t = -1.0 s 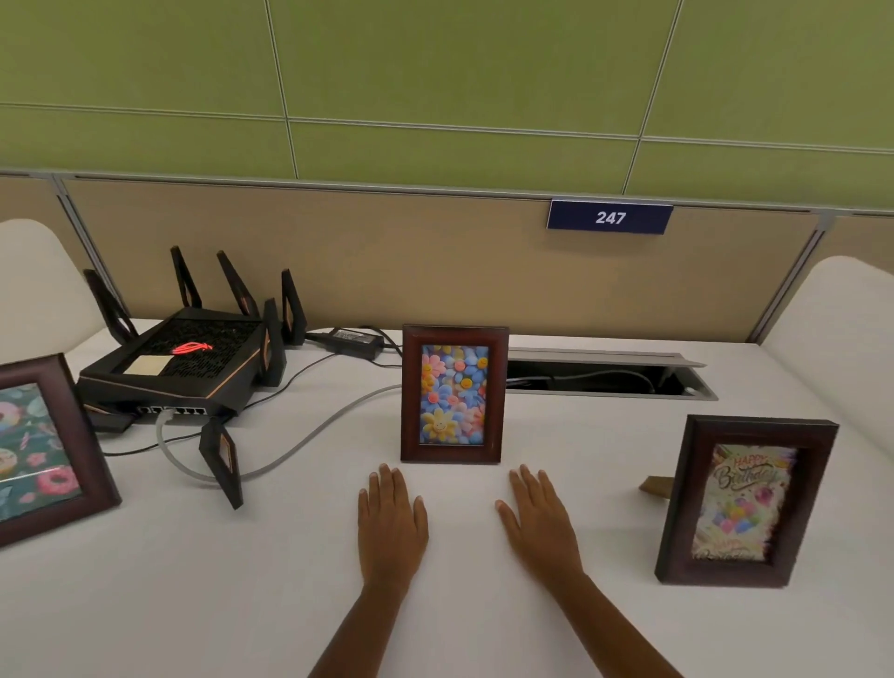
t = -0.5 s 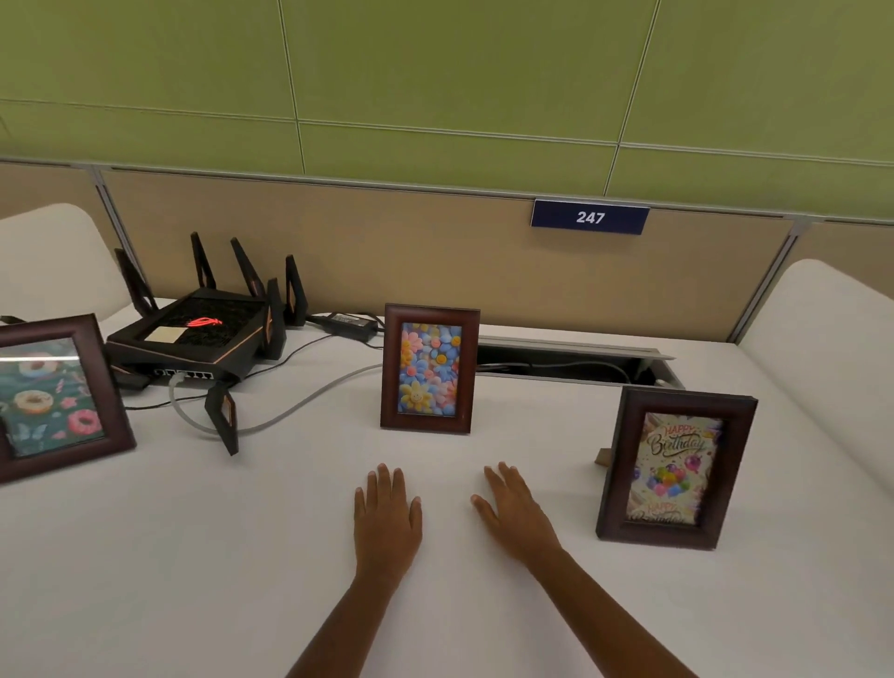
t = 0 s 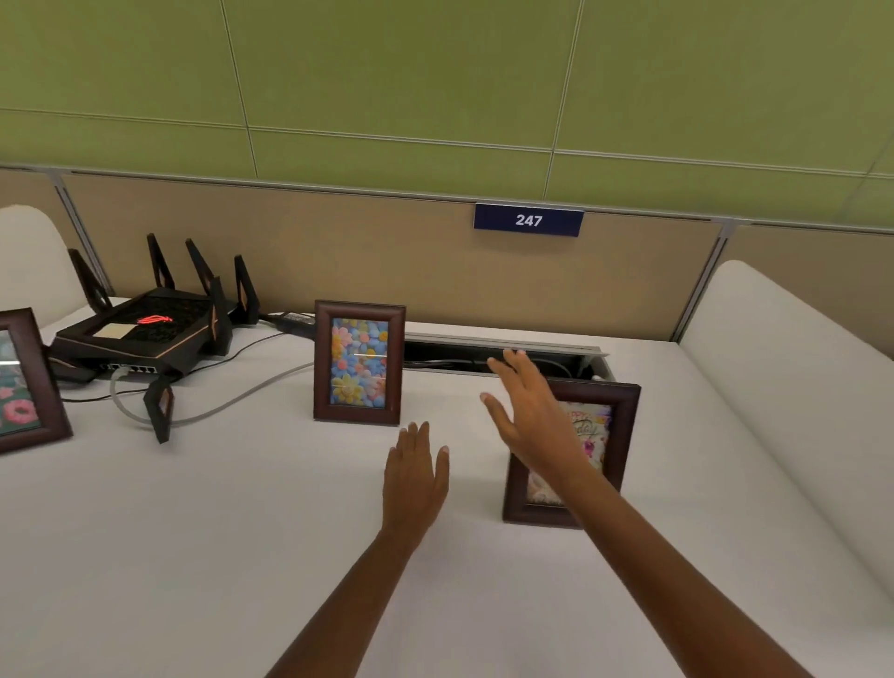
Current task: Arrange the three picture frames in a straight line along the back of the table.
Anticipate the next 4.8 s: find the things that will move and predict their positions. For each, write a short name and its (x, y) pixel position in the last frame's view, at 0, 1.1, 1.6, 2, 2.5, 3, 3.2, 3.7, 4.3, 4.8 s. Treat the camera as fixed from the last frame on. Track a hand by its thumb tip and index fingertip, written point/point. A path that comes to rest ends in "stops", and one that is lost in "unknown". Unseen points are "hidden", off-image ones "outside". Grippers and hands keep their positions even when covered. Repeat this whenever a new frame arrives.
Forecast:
dark wooden picture frame with Happy Birthday print: (573, 453) (570, 454) (571, 454) (608, 428) (660, 391) (673, 390) stops
left hand: (446, 447)/(425, 419) (536, 476)/(490, 426) (519, 462)/(496, 427) (555, 431)/(534, 405) (611, 396)/(592, 379) (626, 393)/(607, 376) (626, 395)/(608, 380) (629, 421)/(610, 404) (621, 437)/(602, 412) (582, 459)/(565, 465)
right hand: (483, 391)/(490, 356) (582, 458)/(576, 447) (582, 469)/(574, 452) (618, 438)/(614, 420) (671, 401)/(667, 389) (681, 399)/(677, 388) (680, 403)/(675, 391) (680, 404)/(678, 392) (676, 411)/(672, 400) (692, 449)/(723, 434)

